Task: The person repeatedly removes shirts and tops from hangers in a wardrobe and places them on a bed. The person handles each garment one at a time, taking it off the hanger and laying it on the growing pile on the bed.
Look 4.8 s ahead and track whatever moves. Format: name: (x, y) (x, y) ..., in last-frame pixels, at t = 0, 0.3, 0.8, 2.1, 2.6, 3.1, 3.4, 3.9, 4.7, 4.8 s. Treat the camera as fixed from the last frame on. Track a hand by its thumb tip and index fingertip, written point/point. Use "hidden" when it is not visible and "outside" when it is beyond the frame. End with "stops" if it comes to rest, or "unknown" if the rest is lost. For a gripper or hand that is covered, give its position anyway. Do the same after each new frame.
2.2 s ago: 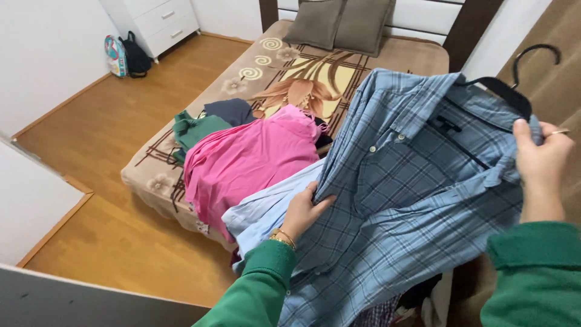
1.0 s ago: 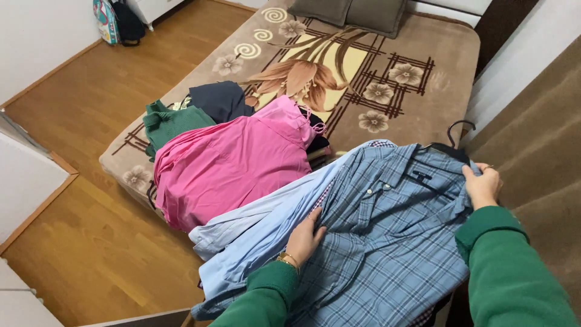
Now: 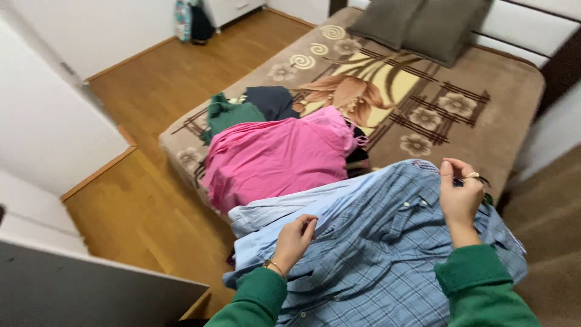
left hand: (315, 223)/(317, 222) (248, 230)/(253, 225) outside unknown
right hand: (448, 164)/(447, 163) (358, 159)/(358, 159) (199, 223)/(197, 219) unknown

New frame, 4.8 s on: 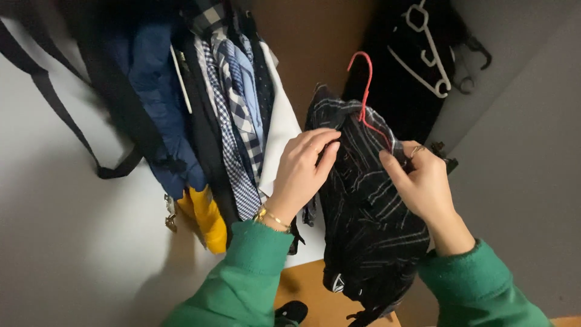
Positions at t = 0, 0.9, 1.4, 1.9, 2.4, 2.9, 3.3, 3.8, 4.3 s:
black plaid shirt on red hanger: (368, 213) (419, 271) outside outside outside outside outside outside outside
left hand: (337, 144)/(340, 133) (458, 172)/(466, 158) outside outside outside outside outside outside outside
right hand: (387, 154)/(393, 160) (486, 255)/(481, 265) outside unknown

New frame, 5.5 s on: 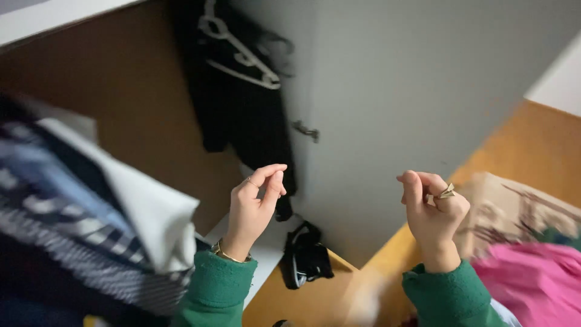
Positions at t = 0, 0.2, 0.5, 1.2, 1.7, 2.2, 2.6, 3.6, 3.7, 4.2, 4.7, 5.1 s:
white top on teal hanger: (145, 200) (145, 200) (145, 200) (155, 195) (154, 182) (177, 178) (234, 185) (303, 223) (308, 225) (382, 270) outside outside
left hand: (278, 175)/(286, 170) (211, 190)/(218, 181) (126, 216)/(129, 203) (60, 232)/(61, 217) (56, 228)/(57, 213) (101, 206)/(103, 193) (191, 162)/(187, 149) (305, 187)/(305, 183) (311, 195)/(311, 196) (354, 220)/(355, 218) (498, 246)/(514, 240) (557, 281)/(568, 279)
right hand: (410, 171)/(403, 183) (334, 152)/(332, 165) (224, 147)/(226, 154) (60, 133)/(60, 117) (54, 112)/(86, 119) (119, 124)/(137, 129) (202, 142)/(207, 138) (345, 164)/(346, 140) (351, 171)/(353, 137) (423, 240)/(428, 234) outside outside

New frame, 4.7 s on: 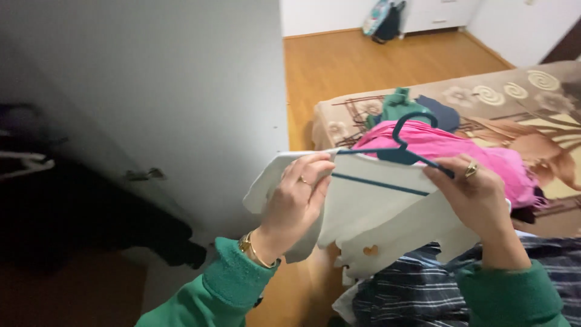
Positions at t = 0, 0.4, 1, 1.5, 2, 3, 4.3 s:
white top on teal hanger: (377, 218) (410, 172) (429, 133) (449, 166) (447, 169) (411, 164) (411, 164)
left hand: (328, 178)/(332, 167) (369, 175)/(373, 169) (380, 168)/(383, 162) (397, 168)/(398, 163) (400, 162)/(403, 159) (408, 164)/(407, 161) outside
right hand: (428, 171)/(430, 165) (484, 117)/(484, 117) (504, 85)/(501, 96) (544, 138)/(544, 145) (540, 146)/(543, 145) (505, 142)/(504, 146) (219, 206)/(221, 202)

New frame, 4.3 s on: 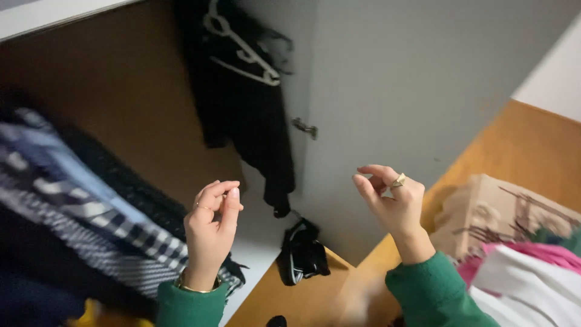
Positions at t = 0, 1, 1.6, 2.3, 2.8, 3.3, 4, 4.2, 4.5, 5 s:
black dotted shirt on hanger: (127, 186) (127, 186) (124, 175) (154, 157) (228, 185) (280, 199) (325, 202) (325, 219) (344, 211) (380, 214)
left hand: (235, 194)/(239, 186) (24, 228)/(23, 217) (22, 230)/(14, 220) (113, 170)/(113, 158) (178, 116)/(180, 114) (262, 99)/(262, 103) (359, 134)/(344, 137) (372, 169)/(350, 167) (353, 174)/(343, 166) (406, 166)/(402, 151)
right hand: (361, 175)/(365, 174) (46, 118)/(61, 108) (15, 99)/(27, 111) (122, 96)/(133, 110) (219, 125)/(223, 137) (275, 149)/(281, 165) (364, 154)/(359, 154) (344, 177)/(355, 159) (386, 191)/(415, 172) (415, 213)/(420, 212)

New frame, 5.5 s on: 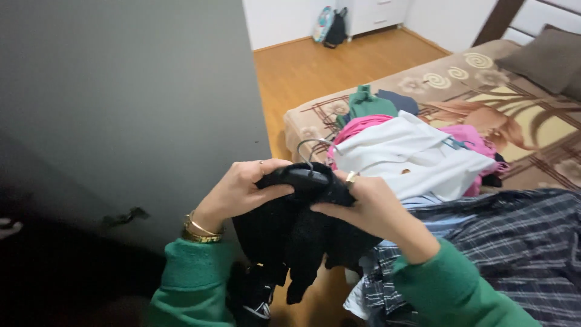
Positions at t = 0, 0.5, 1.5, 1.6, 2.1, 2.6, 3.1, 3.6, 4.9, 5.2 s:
black dotted shirt on hanger: (304, 232) (427, 218) (517, 255) (513, 255) (502, 253) (448, 216) (448, 216) (448, 216) hidden hidden
left hand: (290, 185)/(293, 166) (429, 150)/(436, 114) (504, 172)/(514, 168) (506, 173)/(516, 169) (506, 167)/(515, 162) (470, 157)/(477, 151) (364, 164)/(370, 156) (213, 248)/(215, 234) outside unknown
right hand: (318, 208)/(322, 180) (466, 178)/(477, 186) outside outside outside outside (469, 138)/(468, 139) (317, 166)/(316, 165) outside unknown

